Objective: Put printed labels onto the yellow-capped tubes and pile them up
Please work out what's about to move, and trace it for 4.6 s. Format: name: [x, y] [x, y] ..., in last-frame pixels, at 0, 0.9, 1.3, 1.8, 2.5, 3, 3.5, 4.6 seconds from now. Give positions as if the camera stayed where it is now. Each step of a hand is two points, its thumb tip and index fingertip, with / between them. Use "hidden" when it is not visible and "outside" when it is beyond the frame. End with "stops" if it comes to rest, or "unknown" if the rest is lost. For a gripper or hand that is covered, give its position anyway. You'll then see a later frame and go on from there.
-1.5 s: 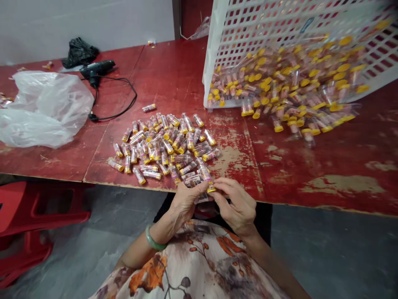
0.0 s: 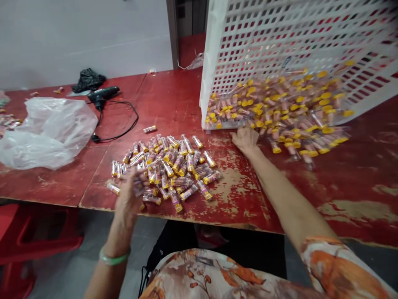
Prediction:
stack of printed label sleeves: hidden [193, 193] [194, 191] [191, 194] [195, 198] [196, 197] [205, 205] [208, 212]
yellow-capped clear tube: hidden [238, 170] [228, 199] [234, 207] [221, 215] [217, 210] [218, 211] [222, 210]
right hand: [235, 134]/[238, 131] [239, 179]/[233, 178] [211, 201]/[215, 199] [221, 211]/[222, 200] [221, 221]/[224, 206] [219, 215]/[220, 197] [228, 226]/[225, 215] [235, 224]/[228, 221]

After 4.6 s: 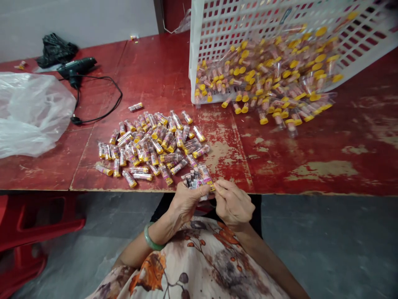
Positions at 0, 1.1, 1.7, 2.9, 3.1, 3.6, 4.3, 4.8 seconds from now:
stack of printed label sleeves: [194, 180] [141, 117] [189, 160] [181, 168] [183, 169] [182, 170] [184, 170] [195, 177]
yellow-capped clear tube: hidden hidden [235, 156] [220, 188] [213, 188] [212, 185] [204, 180] [206, 174]
left hand: [213, 187]/[209, 179] [149, 113]/[144, 118] [201, 157]/[197, 158] [198, 170]/[189, 159] [196, 168]/[191, 163] [198, 170]/[194, 166] [200, 173]/[195, 171] [213, 183]/[209, 178]
right hand: [218, 188]/[212, 186] [228, 111]/[231, 105] [229, 158]/[225, 156] [216, 193]/[217, 180] [219, 195]/[215, 184] [214, 191]/[209, 179] [206, 191]/[203, 176] [213, 183]/[213, 178]

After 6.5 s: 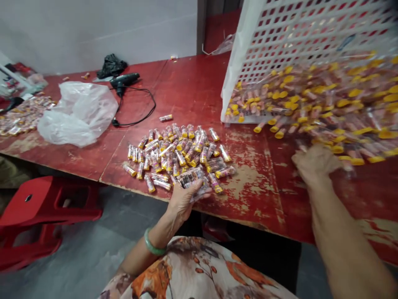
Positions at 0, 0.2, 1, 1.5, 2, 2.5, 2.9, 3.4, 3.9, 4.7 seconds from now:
stack of printed label sleeves: [193, 181] [194, 182] [194, 187] [202, 189] [203, 188] [208, 192] [210, 198] [207, 192] [162, 132] [220, 190]
yellow-capped clear tube: hidden [300, 168] [256, 192] [226, 209] [225, 208] [223, 201] [224, 197] [219, 192] hidden hidden
yellow-capped clear tube: hidden hidden [289, 156] [289, 156] [289, 156] [289, 156] [289, 156] [289, 156] [258, 168] [267, 220]
left hand: [204, 181]/[201, 178] [206, 183]/[199, 176] [207, 186]/[203, 182] [216, 187]/[213, 187] [219, 196]/[213, 189] [225, 201]/[220, 191] [232, 209]/[225, 195] [225, 201]/[221, 194] [172, 126]/[167, 134] [236, 197]/[229, 188]
right hand: [294, 152]/[306, 151] [296, 165]/[291, 175] unknown

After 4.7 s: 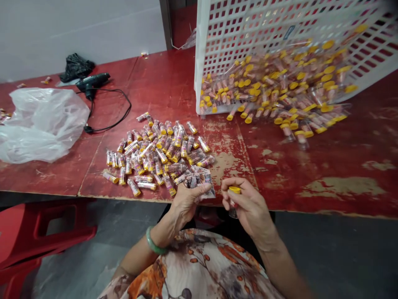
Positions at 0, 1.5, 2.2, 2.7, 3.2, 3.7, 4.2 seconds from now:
stack of printed label sleeves: [199, 181] [194, 183] [192, 183] [191, 181] [192, 182] [192, 181] [200, 192]
yellow-capped clear tube: [234, 201] [235, 207] [224, 208] [223, 202] [223, 203] [212, 196] [214, 190]
left hand: [212, 185]/[208, 178] [209, 183]/[205, 181] [208, 183]/[204, 182] [206, 180]/[201, 175] [208, 184]/[202, 178] [207, 185]/[204, 185] [221, 201]/[217, 192]
right hand: [228, 192]/[227, 185] [231, 210]/[239, 203] [222, 212]/[230, 206] [221, 206]/[228, 202] [221, 207]/[229, 202] [219, 208]/[213, 193] [221, 200]/[219, 188]

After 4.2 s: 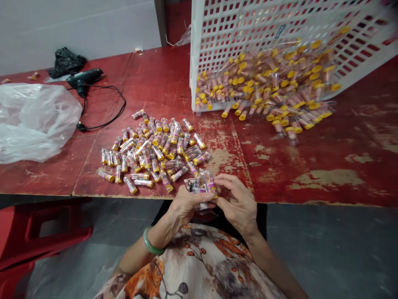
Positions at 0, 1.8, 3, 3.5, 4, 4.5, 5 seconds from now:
stack of printed label sleeves: [197, 187] [181, 180] [186, 188] [187, 187] [188, 189] [187, 187] [193, 190]
yellow-capped clear tube: [210, 184] [208, 170] stops
yellow-capped clear tube: hidden hidden [217, 205] [218, 206] [212, 204] [203, 194] [207, 188]
left hand: [216, 195]/[212, 187] [188, 173]/[186, 170] [195, 180]/[194, 180] [196, 177]/[194, 180] [195, 179]/[194, 181] [196, 182]/[192, 177] [211, 195]/[207, 190]
right hand: [217, 194]/[214, 183] [252, 134]/[252, 141] [217, 209]/[215, 201] [216, 210]/[219, 203] [209, 206]/[213, 200] [201, 206]/[205, 190] [214, 200]/[214, 191]

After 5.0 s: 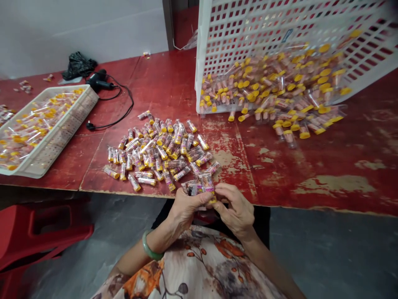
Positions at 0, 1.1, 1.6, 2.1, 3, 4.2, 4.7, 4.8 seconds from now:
stack of printed label sleeves: [195, 189] [199, 175] [193, 170] [201, 169] [206, 183] [204, 178] stops
yellow-capped clear tube: [209, 188] [213, 164] [216, 145] stops
yellow-capped clear tube: hidden hidden hidden [248, 152] [255, 203] [231, 197] [234, 194] [228, 192]
left hand: [212, 194]/[209, 190] [208, 164]/[208, 169] [197, 163]/[201, 168] [215, 165]/[209, 164] [222, 186]/[214, 183] [223, 182]/[214, 174] [212, 175]/[212, 180] [213, 176]/[213, 182]
right hand: [216, 199]/[215, 190] [217, 170]/[215, 148] [236, 119]/[242, 115] [244, 146]/[245, 146] [249, 207]/[242, 188] [230, 201]/[231, 193] [231, 197]/[232, 193] [227, 199]/[226, 192]

